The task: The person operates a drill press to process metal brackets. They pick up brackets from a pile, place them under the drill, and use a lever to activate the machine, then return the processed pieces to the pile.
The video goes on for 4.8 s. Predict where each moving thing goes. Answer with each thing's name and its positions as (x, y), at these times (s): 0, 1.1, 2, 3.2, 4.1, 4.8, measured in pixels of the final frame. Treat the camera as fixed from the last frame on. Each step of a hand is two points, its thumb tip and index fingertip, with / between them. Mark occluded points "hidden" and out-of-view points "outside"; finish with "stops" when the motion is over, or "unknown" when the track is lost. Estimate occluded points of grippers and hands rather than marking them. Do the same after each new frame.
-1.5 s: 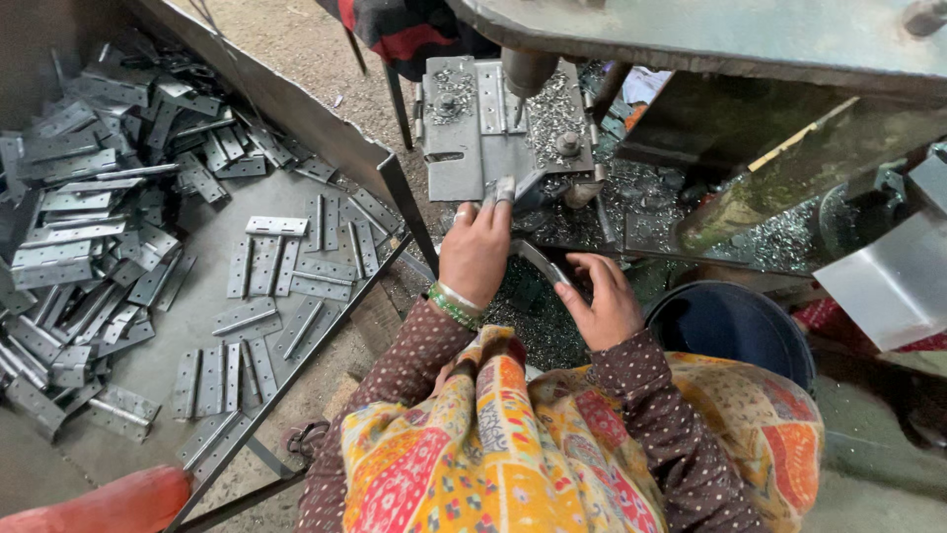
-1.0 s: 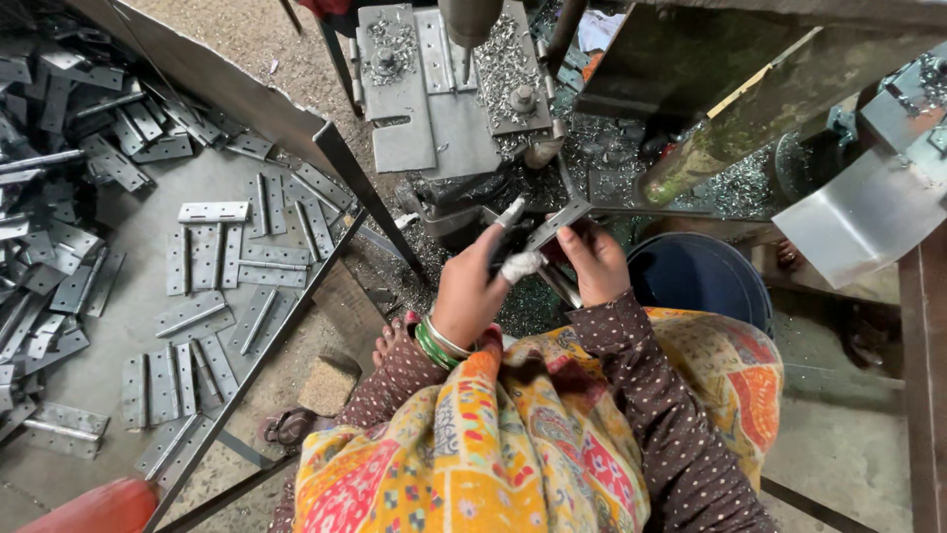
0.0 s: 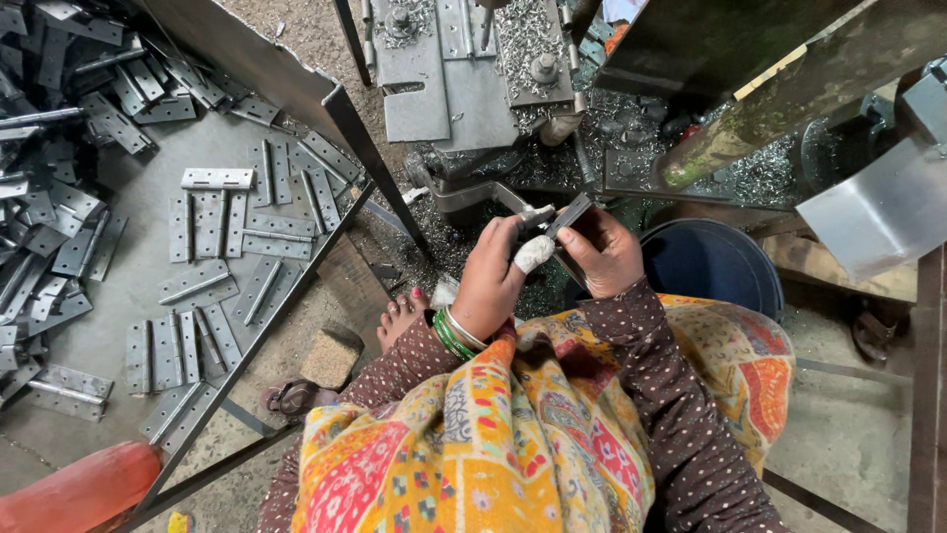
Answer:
steel hinge bracket: (564, 219) (557, 222) (258, 284) (559, 222) (536, 259) (512, 252)
left hand: (534, 253)/(528, 218) (540, 253)/(537, 223) (305, 274)/(249, 275) (518, 270)/(533, 231) (513, 270)/(511, 244) (531, 292)/(508, 229)
right hand: (566, 233)/(563, 215) (560, 240)/(556, 224) (556, 237)/(561, 225) (550, 238)/(549, 220) (554, 249)/(542, 235) (541, 242)/(530, 242)

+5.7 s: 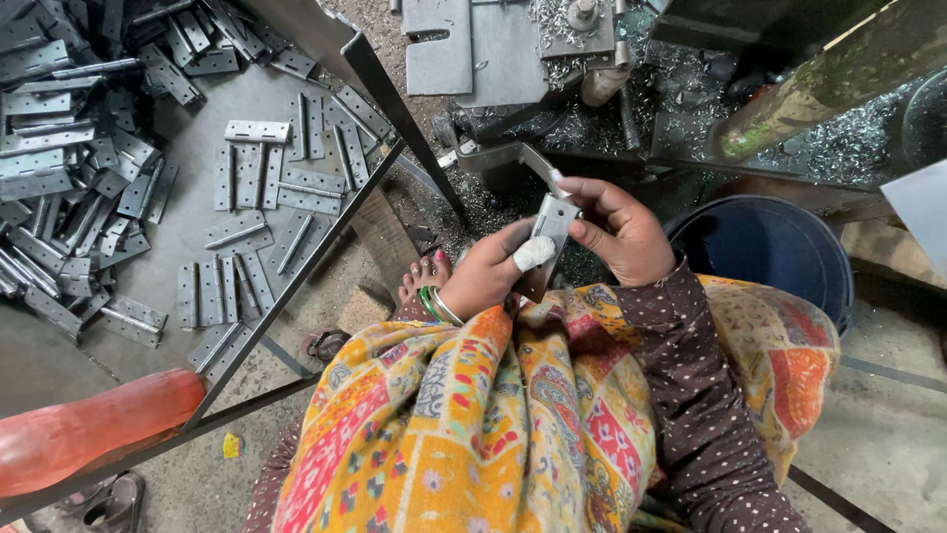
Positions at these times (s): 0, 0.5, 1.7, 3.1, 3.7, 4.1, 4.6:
steel hinge bracket: (546, 241) (563, 219) (569, 216) (575, 218) (565, 223) (568, 230) (567, 209)
left hand: (536, 249)/(546, 228) (542, 257)/(539, 218) (529, 253)/(542, 213) (530, 248)/(525, 196) (524, 244)/(533, 210) (536, 235)/(532, 211) (524, 229)/(519, 204)
right hand: (573, 225)/(565, 189) (577, 223)/(571, 196) (585, 218)/(578, 191) (598, 218)/(596, 172) (595, 211)/(597, 167) (601, 221)/(610, 167) (602, 220)/(601, 181)

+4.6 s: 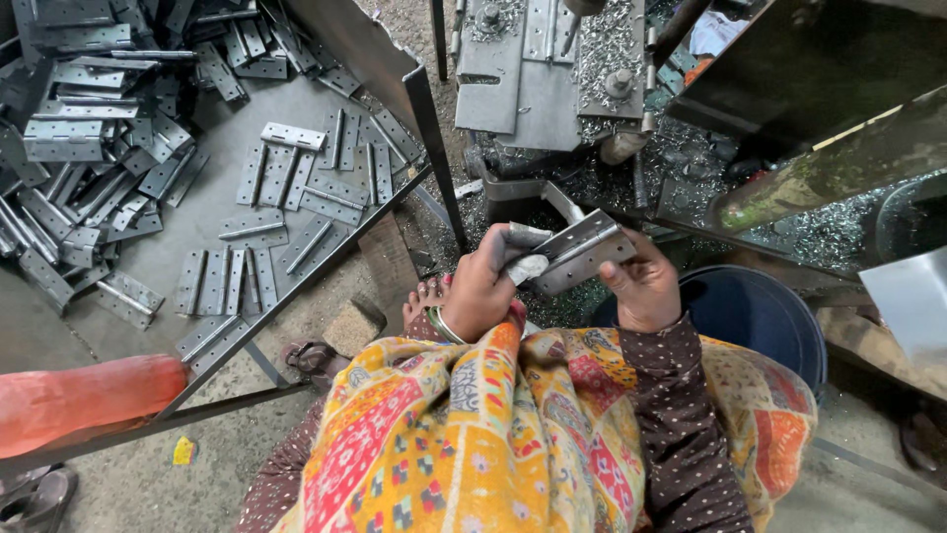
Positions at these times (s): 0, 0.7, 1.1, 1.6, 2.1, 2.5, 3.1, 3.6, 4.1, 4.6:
bent metal drill lever: (556, 197) (556, 197) (577, 217) (562, 208) (563, 207) (550, 222) (552, 226) (546, 220) stops
steel hinge bracket: (577, 252) (576, 266) (531, 150) (542, 97) (557, 82) (546, 59) (546, 60) (536, 23) (537, 17) (536, 8)
left hand: (536, 264)/(534, 240) (537, 266)/(538, 249) (509, 168)/(500, 146) (540, 140)/(510, 99) (549, 137)/(537, 91) (534, 125)/(528, 97) (527, 105)/(528, 94) (519, 94)/(520, 86) (523, 73)/(521, 71) (523, 94)/(519, 92)
right hand: (607, 266)/(609, 231) (599, 287)/(600, 264) (585, 265)/(598, 211) (571, 268)/(599, 231) (563, 258)/(601, 248) (556, 274)/(578, 268) (559, 275)/(584, 270) (556, 274)/(583, 272) (557, 269)/(584, 266) (556, 267)/(587, 263)

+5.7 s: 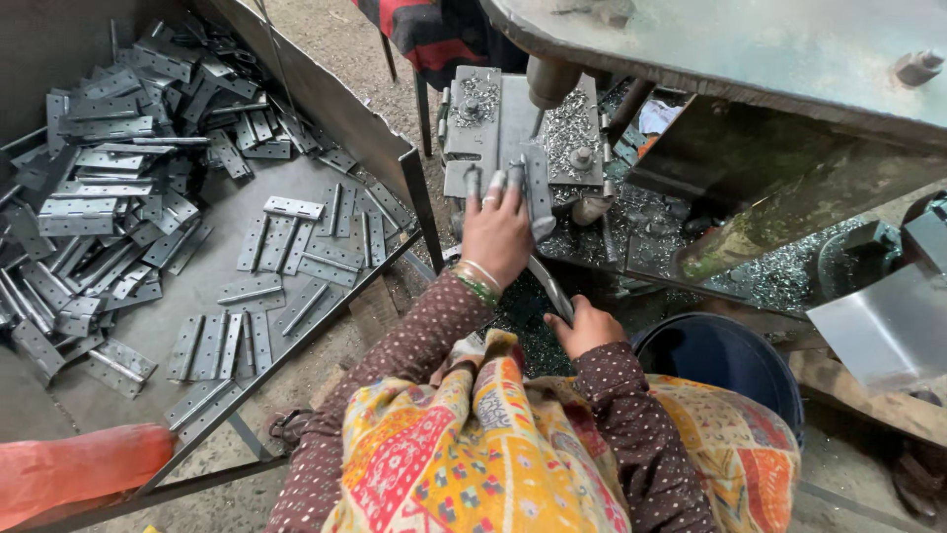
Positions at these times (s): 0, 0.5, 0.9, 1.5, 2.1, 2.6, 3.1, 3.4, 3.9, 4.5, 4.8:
bent metal drill lever: (543, 278) (538, 270) stops
steel hinge bracket: (528, 181) (528, 150) (528, 148) (520, 124) (520, 103) (505, 87) stops
steel hinge bracket: (367, 238) (367, 238) (367, 238) (367, 238) (367, 238) (367, 238) (353, 219) (341, 240) (469, 159) (525, 138) (520, 156)
left hand: (535, 221)/(513, 181) (522, 183)/(513, 166) (515, 183)/(510, 167) (510, 168)/(507, 163) (506, 166)/(506, 162) (463, 217)/(463, 191) (370, 226)/(359, 194) (341, 240)/(345, 229) (443, 175)/(436, 141) (526, 183)/(517, 156) (523, 198)/(510, 192)

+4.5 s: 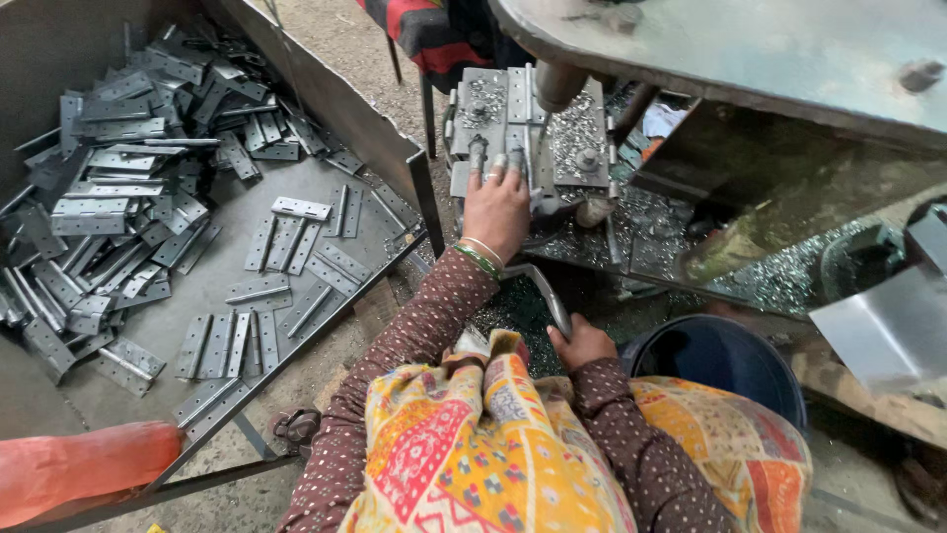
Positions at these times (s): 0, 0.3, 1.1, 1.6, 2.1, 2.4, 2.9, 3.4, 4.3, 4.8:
steel hinge bracket: (527, 155) (522, 171) (518, 154) (523, 133) (520, 152) (514, 134) (515, 115) (519, 156) (516, 194) (522, 156)
left hand: (528, 197)/(519, 172) (525, 212)/(512, 206) (519, 204)/(512, 202) (531, 185)/(525, 191) (516, 195)/(510, 195) (506, 183)/(503, 183) (504, 166)/(504, 171) (516, 210)/(510, 208) (518, 231)/(507, 199) (518, 200)/(513, 182)

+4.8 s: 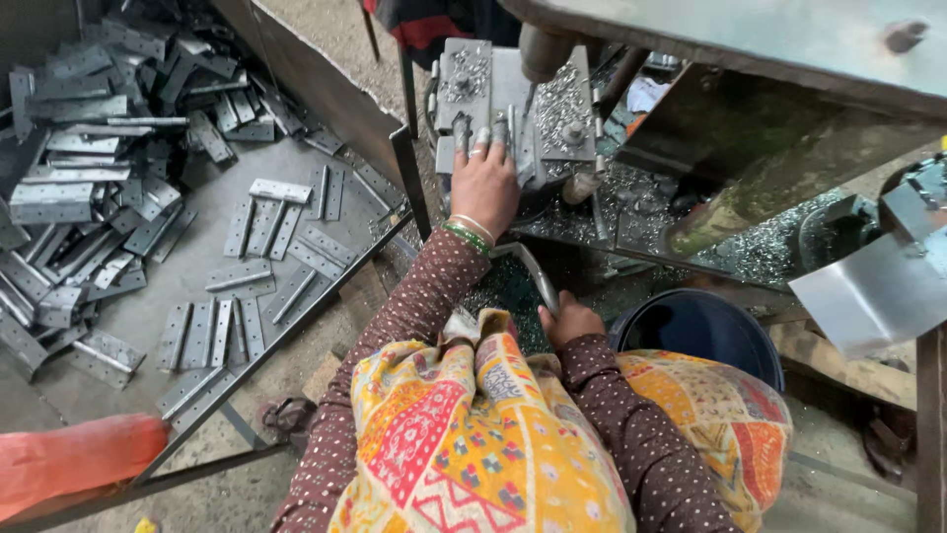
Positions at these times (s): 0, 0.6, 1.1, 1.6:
bent metal drill lever: (531, 265) (523, 283) (522, 267) (520, 269)
steel hinge bracket: (513, 138) (510, 158) (510, 125) (503, 113)
left hand: (510, 183)/(504, 165) (504, 186)/(499, 169) (500, 162)/(496, 160) (505, 168)/(494, 163)

